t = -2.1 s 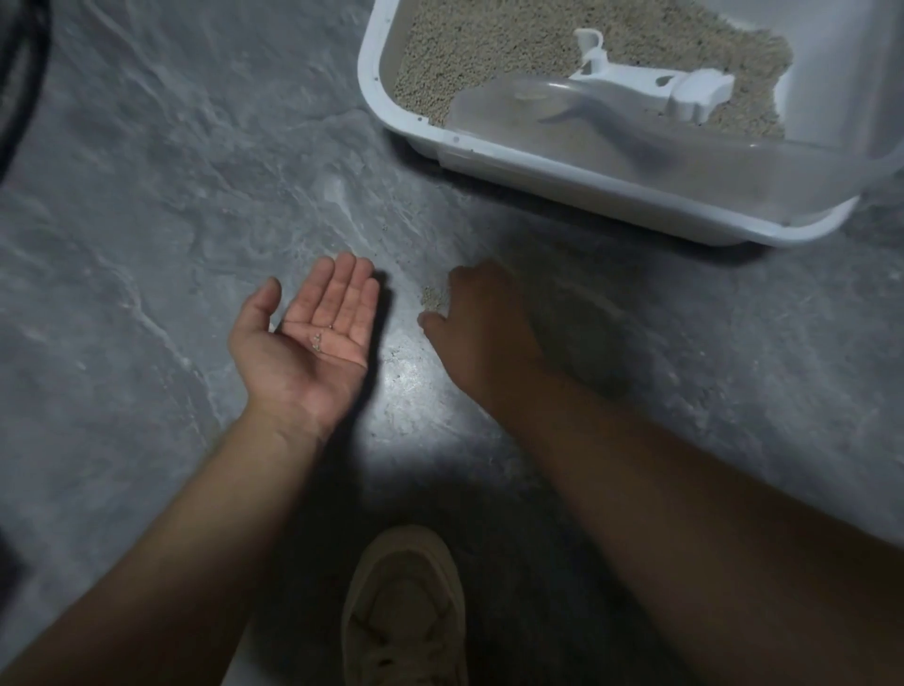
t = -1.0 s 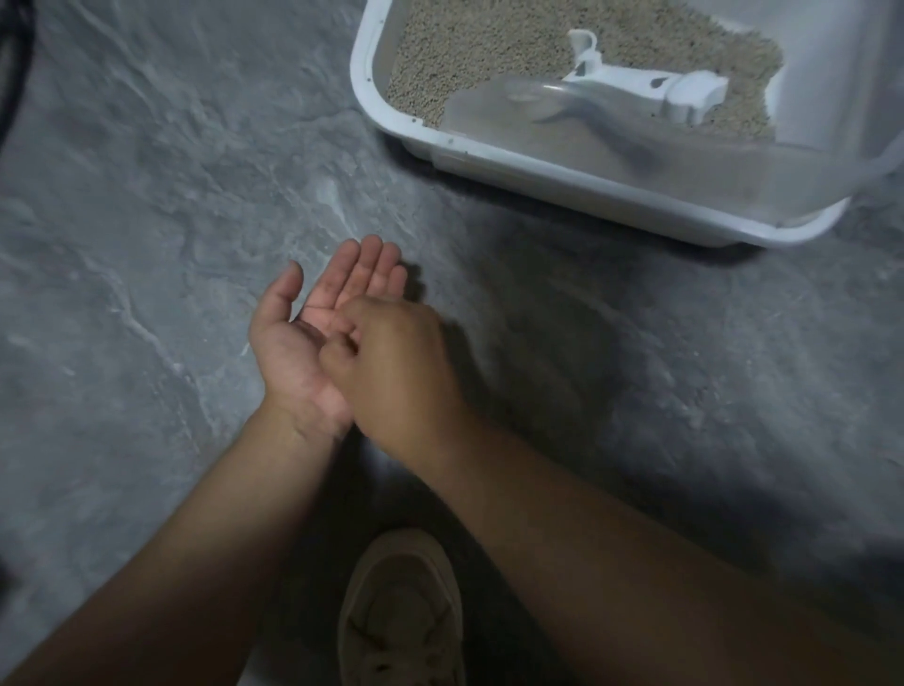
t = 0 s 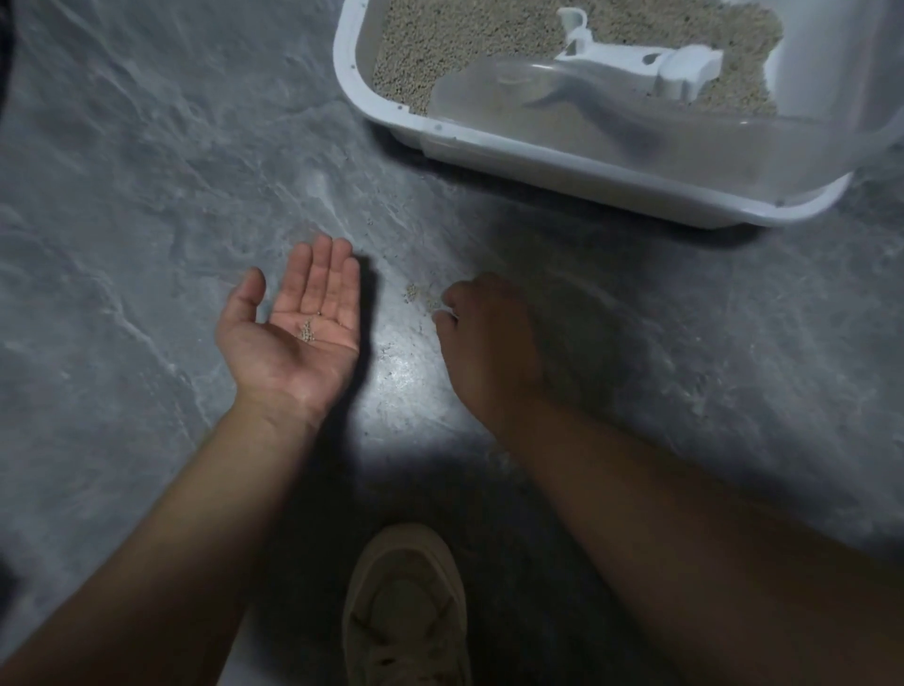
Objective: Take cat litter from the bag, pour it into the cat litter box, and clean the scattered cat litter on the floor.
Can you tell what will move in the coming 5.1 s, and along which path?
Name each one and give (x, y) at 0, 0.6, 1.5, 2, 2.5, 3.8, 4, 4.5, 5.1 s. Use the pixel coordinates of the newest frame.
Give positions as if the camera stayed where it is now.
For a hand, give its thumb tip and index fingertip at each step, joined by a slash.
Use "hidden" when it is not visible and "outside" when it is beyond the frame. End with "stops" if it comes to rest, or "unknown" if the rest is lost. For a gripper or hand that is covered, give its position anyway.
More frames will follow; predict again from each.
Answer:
small bunch of cat litter granules: (305, 331) (299, 331) (312, 330) (309, 333) (306, 337) (288, 332) (284, 332) (292, 336) (294, 337)
left hand: (274, 267)/(320, 245) (268, 266)/(315, 244) (285, 262)/(336, 245) (283, 272)/(336, 251) (273, 269)/(319, 248) (251, 267)/(296, 243) (251, 267)/(294, 242) (261, 271)/(304, 248) (265, 272)/(308, 251)
right hand: (450, 317)/(451, 320) (439, 302)/(445, 301) (402, 289)/(410, 297) (306, 312)/(317, 264) (385, 332)/(382, 332) (449, 287)/(441, 291) (446, 289)/(438, 298) (421, 280)/(421, 267) (455, 267)/(448, 271)

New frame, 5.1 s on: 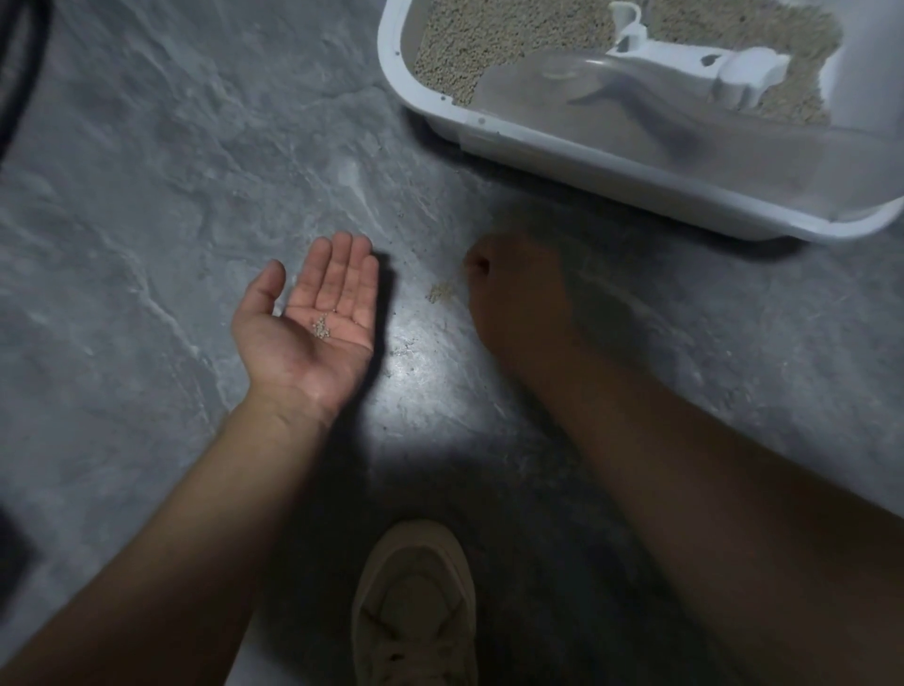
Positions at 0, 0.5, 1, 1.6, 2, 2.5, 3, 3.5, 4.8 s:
left hand: (295, 260)/(339, 242) (293, 263)/(337, 245) (299, 263)/(344, 244) (308, 254)/(358, 239) (305, 258)/(356, 241) (300, 262)/(340, 240) (295, 264)/(337, 242) (305, 260)/(348, 240) (311, 264)/(352, 243)
right hand: (485, 266)/(477, 269) (497, 262)/(492, 259) (423, 279)/(444, 282) (433, 273)/(435, 273) unknown

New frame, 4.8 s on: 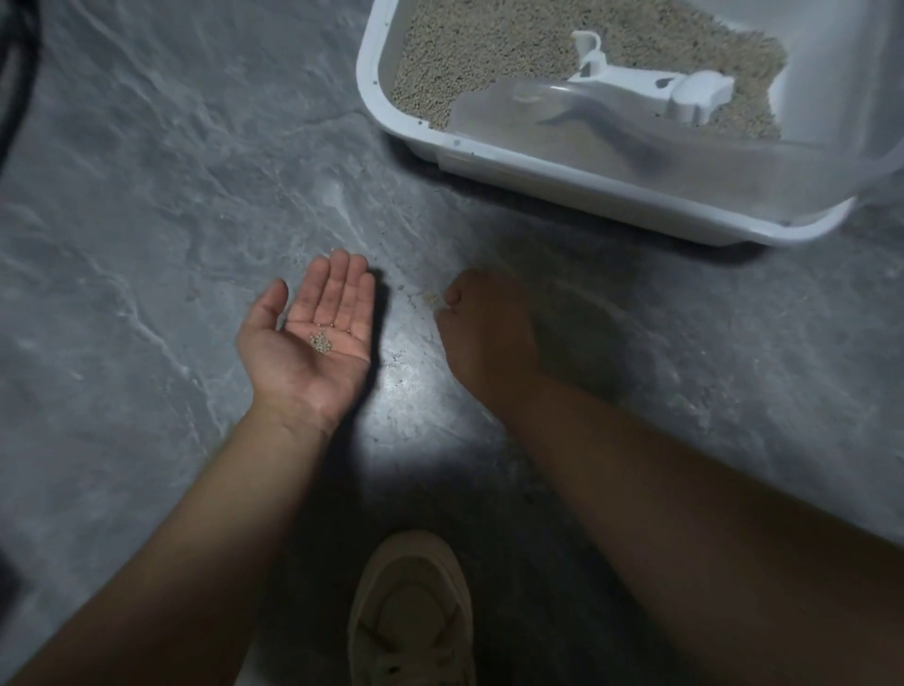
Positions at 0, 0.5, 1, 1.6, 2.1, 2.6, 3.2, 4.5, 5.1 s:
small bunch of cat litter granules: (321, 342) (318, 344) (323, 343) (356, 336) (312, 304) hidden hidden hidden hidden
left hand: (299, 281)/(338, 260) (299, 283)/(338, 263) (301, 279)/(345, 261) (335, 268)/(381, 252) (290, 206)/(361, 180) unknown
right hand: (452, 308)/(454, 304) (410, 289)/(423, 285) (413, 291)/(419, 296) (384, 316)/(375, 322) (458, 185)/(436, 205) unknown

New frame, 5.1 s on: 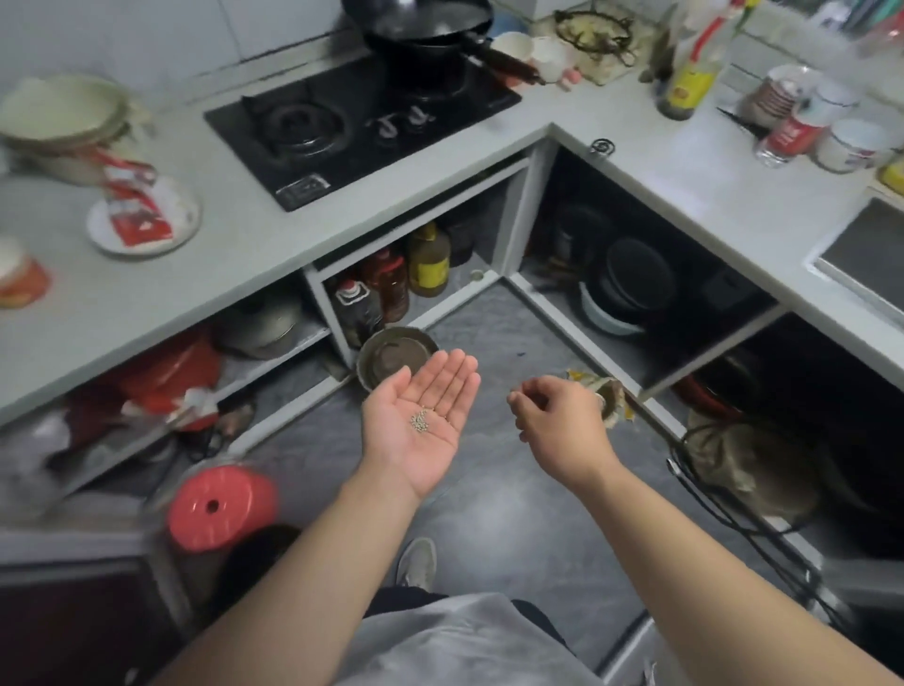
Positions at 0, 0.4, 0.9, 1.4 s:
small bunch of cat litter granules: (420, 421) (373, 560) outside outside
left hand: (417, 372)/(452, 362) (357, 504)/(390, 478) outside/(173, 642) outside
right hand: (515, 391)/(516, 414) (474, 474)/(479, 499) (310, 560)/(316, 581) (173, 594)/(172, 608)

